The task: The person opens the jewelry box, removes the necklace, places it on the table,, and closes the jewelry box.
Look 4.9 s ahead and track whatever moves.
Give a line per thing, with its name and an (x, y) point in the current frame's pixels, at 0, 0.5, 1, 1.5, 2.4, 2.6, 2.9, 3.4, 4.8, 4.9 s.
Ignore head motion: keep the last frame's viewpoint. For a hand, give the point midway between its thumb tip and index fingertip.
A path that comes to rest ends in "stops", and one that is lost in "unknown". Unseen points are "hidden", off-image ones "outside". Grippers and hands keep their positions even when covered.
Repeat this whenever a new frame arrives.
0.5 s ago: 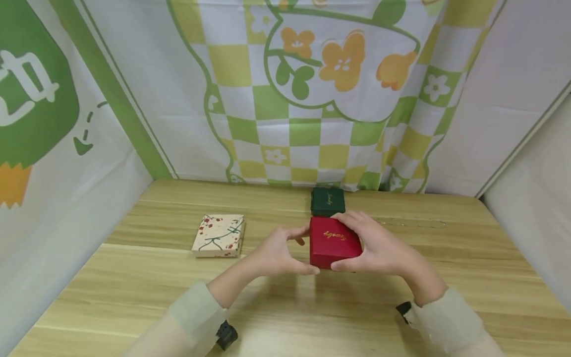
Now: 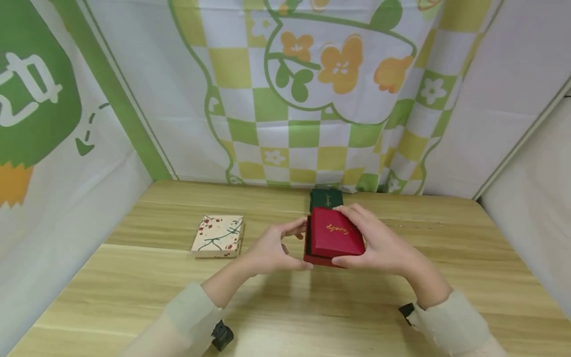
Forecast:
red jewelry box lid with gold lettering: (336, 232) (334, 235) (346, 222) (369, 224) (369, 282) (357, 292) (343, 309) (336, 314) stops
red jewelry box base: (315, 256) (319, 259) (317, 243) (318, 242) (311, 234) (311, 235) (312, 236) (315, 238) (323, 244) (323, 245)
left hand: (303, 238) (305, 239) (302, 237) (299, 238) (288, 232) (289, 232) (290, 233) (293, 233) (304, 239) (305, 241)
right hand: (322, 233) (321, 236) (332, 224) (355, 225) (356, 280) (345, 291) (330, 306) (324, 313) (325, 233) (326, 236)

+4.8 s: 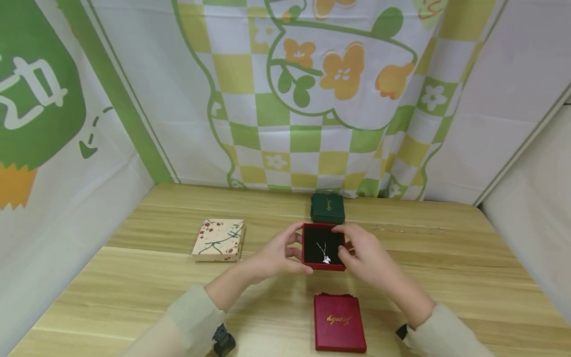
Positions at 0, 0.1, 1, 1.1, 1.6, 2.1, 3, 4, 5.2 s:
red jewelry box base: (324, 248) (324, 249) (324, 247) (325, 248) (321, 258) (316, 258) (292, 271) (280, 298) (282, 305)
black foam insert: (324, 246) (324, 247) (324, 245) (325, 246) (322, 254) (317, 254) (324, 232) (343, 216) (322, 241)
silver butterfly necklace: (326, 255) (325, 257) (326, 254) (327, 254) (323, 264) (318, 263) (322, 243) (340, 227) (321, 252)
left hand: (305, 243) (306, 245) (306, 244) (306, 244) (303, 252) (298, 252) (274, 265) (263, 291) (292, 238)
right hand: (326, 237) (327, 240) (324, 239) (322, 237) (324, 246) (322, 242) (332, 219) (352, 205) (329, 225)

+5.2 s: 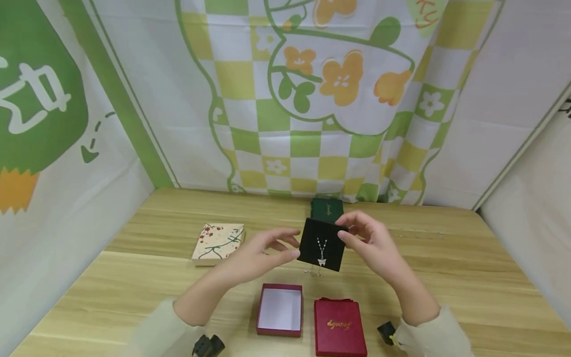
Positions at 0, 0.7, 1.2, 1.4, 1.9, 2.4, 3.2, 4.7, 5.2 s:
black foam insert: (322, 245) (322, 247) (316, 250) (317, 250) (314, 248) (315, 248) (317, 252) (316, 263) (314, 264)
silver butterfly necklace: (321, 256) (322, 259) (317, 263) (319, 262) (317, 258) (317, 250) (324, 245) stops
left hand: (292, 241) (299, 242) (293, 250) (296, 248) (293, 243) (294, 247) (296, 248) (292, 261) (292, 262)
right hand: (329, 229) (329, 231) (312, 268) (313, 268) (310, 267) (312, 259) (322, 244) (324, 228) (326, 227)

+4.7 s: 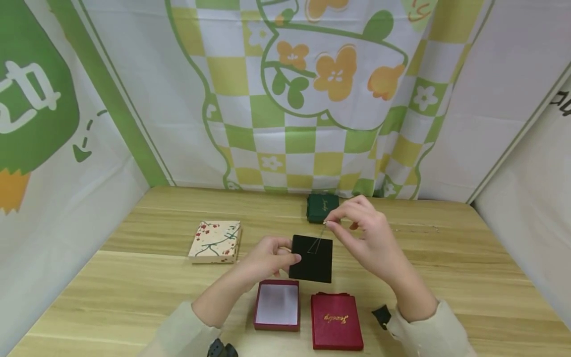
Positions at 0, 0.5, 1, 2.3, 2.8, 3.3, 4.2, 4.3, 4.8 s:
black foam insert: (311, 259) (310, 260) (310, 262) (307, 261) (304, 261) (302, 260) (297, 260) stops
silver butterfly necklace: (318, 239) (319, 240) (320, 238) (326, 225) (330, 222) (332, 218) (336, 217) stops
left hand: (288, 257) (287, 258) (289, 260) (287, 256) (283, 251) (282, 251) (277, 252) (277, 253) (274, 256)
right hand: (318, 224) (320, 223) (323, 219) (336, 199) (343, 192) (351, 186) (367, 179) (369, 178) (376, 176)

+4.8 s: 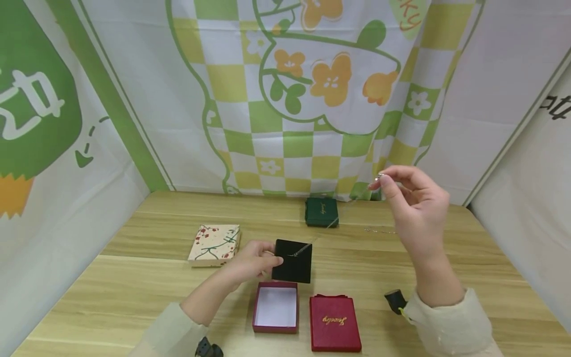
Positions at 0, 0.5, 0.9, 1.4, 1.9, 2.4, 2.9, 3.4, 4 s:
silver butterfly necklace: (335, 219) (339, 221) (356, 227) (370, 228) (384, 237) (400, 248) (412, 259) (422, 266) (426, 267)
right hand: (371, 177) (370, 180) (364, 186) (375, 192) (395, 198) (421, 211) (444, 221) (454, 231) (465, 245)

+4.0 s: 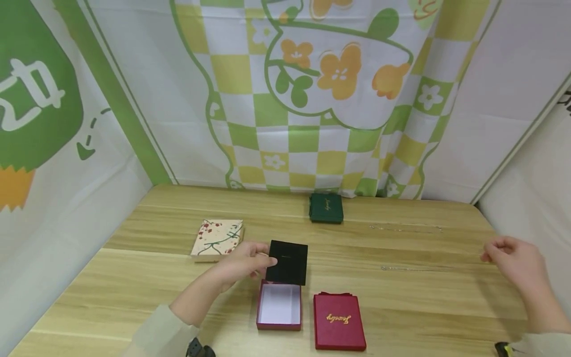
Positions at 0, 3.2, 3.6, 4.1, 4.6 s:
black foam insert: (287, 263) (284, 264) (279, 264) (273, 269) (269, 274)
left hand: (270, 258) (266, 260) (262, 261) (255, 268) (252, 273)
right hand: (474, 244) (447, 234) (399, 230) (337, 242) (299, 280)

